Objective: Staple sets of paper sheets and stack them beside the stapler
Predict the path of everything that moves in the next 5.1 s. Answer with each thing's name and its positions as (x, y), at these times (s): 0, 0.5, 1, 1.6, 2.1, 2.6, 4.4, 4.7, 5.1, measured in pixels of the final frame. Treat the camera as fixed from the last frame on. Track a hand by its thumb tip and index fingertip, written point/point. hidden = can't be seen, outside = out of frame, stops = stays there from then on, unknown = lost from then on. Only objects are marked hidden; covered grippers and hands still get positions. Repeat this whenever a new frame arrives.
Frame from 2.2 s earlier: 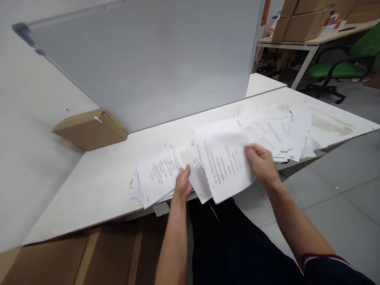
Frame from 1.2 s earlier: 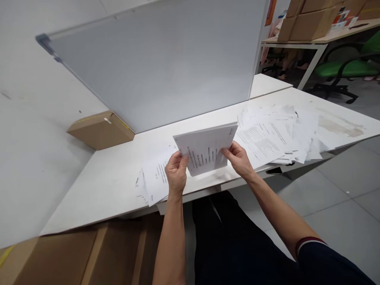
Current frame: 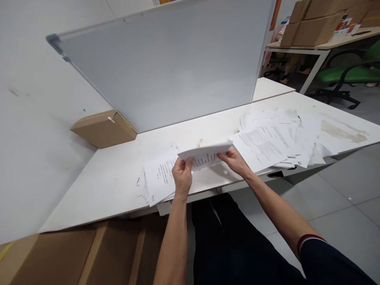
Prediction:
paper set with bold printed text: (205, 156) (202, 152) (208, 162) (207, 160) (209, 159) (225, 179) hidden (161, 177) (161, 174)
left hand: (191, 158)/(191, 154) (186, 156)/(187, 154) (198, 168)/(191, 158) (201, 166)/(201, 164) (199, 165)/(199, 162) (191, 159)/(193, 155) (203, 163)/(202, 151) (199, 165)/(203, 152) (198, 165)/(203, 152)
right hand: (218, 154)/(214, 151) (218, 156)/(214, 154) (225, 154)/(225, 158) (220, 154)/(220, 153) (222, 153)/(223, 155) (232, 175)/(230, 176) unknown

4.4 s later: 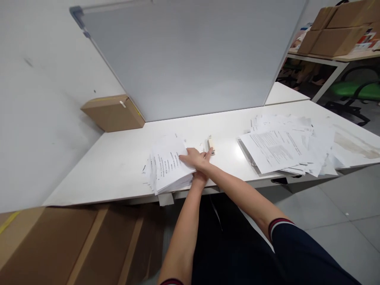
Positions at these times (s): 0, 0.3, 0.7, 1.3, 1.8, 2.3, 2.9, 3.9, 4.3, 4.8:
paper set with bold printed text: hidden (170, 167) (169, 165) (166, 157) stops
paper set with printed forms: hidden hidden hidden hidden hidden (247, 152) (226, 167) stops
left hand: (212, 159)/(211, 147) (207, 161)/(212, 148) (206, 160)/(213, 149) (207, 160)/(212, 149) (209, 159)/(212, 148) (220, 156)/(222, 156) (216, 157)/(218, 156) (212, 155)/(217, 156) (208, 154)/(215, 155) (204, 152)/(214, 153)

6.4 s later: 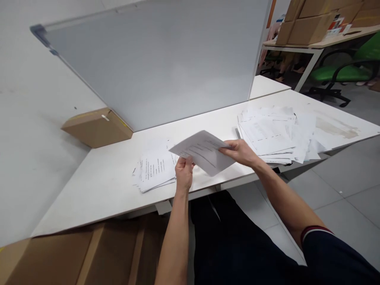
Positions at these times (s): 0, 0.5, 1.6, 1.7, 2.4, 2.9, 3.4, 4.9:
paper set with printed forms: (203, 152) (210, 157) (225, 170) (224, 169) (233, 170) (159, 167) stops
left hand: (190, 157)/(189, 152) (199, 164)/(200, 165) (196, 161)/(200, 150) (195, 162)/(201, 150) (195, 163)/(201, 151) (202, 162)/(200, 151) unknown
right hand: (220, 150)/(218, 153) (227, 152)/(226, 156) (231, 169)/(227, 168) (231, 168)/(228, 168) (239, 164)/(235, 163) (167, 156)/(168, 160) (191, 160)/(191, 159) (243, 163)/(238, 163)

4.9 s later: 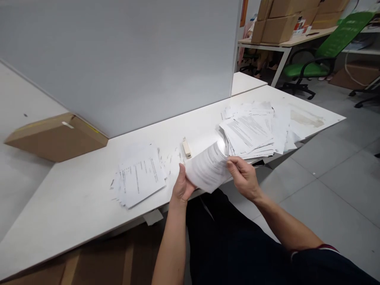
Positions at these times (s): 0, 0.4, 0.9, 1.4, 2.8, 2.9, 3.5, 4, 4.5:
paper set with blank top sheet: (208, 167) (199, 168) (197, 170) (200, 160) (184, 154) (184, 154) (190, 161) (193, 161) (210, 177)
left hand: (181, 161)/(196, 159) (183, 163)/(181, 156) (185, 165)/(185, 159) (181, 163)/(184, 159) (169, 163)/(171, 163) (169, 163)/(167, 161) (181, 168)/(180, 164) (179, 168)/(181, 169) (178, 164)/(177, 158)
right hand: (229, 163)/(224, 164) (236, 144)/(236, 141) (245, 136)/(244, 139) (222, 151)/(221, 155) (202, 156)/(200, 155) (203, 152)/(203, 153) (202, 155)/(204, 155) (206, 154)/(207, 156) (215, 172)/(214, 171)

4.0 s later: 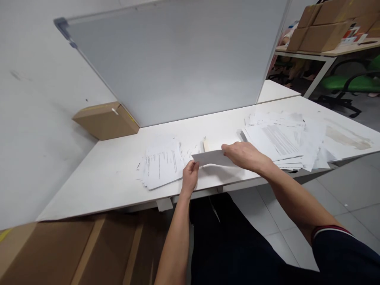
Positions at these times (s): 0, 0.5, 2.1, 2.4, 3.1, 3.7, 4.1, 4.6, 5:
paper set with blank top sheet: (213, 158) (227, 177) (162, 164) stops
paper set with faint print: hidden hidden hidden hidden (269, 138) (224, 156) (217, 166) (212, 164) (213, 164)
left hand: (199, 162)/(200, 163) (197, 158)/(198, 153) (206, 163)/(206, 151) unknown
right hand: (228, 153)/(228, 155) (233, 172)/(232, 172) (173, 157)/(175, 161) unknown

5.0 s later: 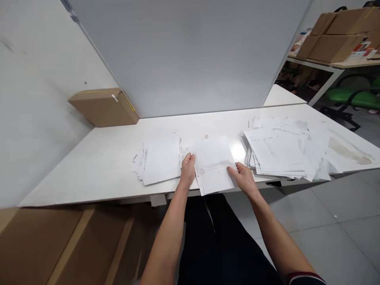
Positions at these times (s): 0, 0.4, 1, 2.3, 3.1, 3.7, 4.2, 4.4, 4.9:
paper set with faint print: (213, 165) (211, 166) (210, 165) (217, 156) (229, 174) (237, 168) (162, 162) (156, 160) (163, 162)
left hand: (196, 154)/(198, 154) (196, 155)/(198, 155) (195, 154)/(197, 153) (193, 160)/(195, 153) (200, 160)/(208, 149) (201, 160)/(209, 149) (207, 159)/(206, 150) (204, 161)/(208, 149) (201, 161)/(207, 148)
right hand: (229, 167)/(230, 171) (224, 166)/(229, 171) (220, 163)/(225, 168) (224, 150)/(226, 152) (235, 169)/(231, 168) (244, 163)/(241, 160) (174, 151)/(176, 153) (169, 152)/(174, 154) (253, 152)/(253, 147)

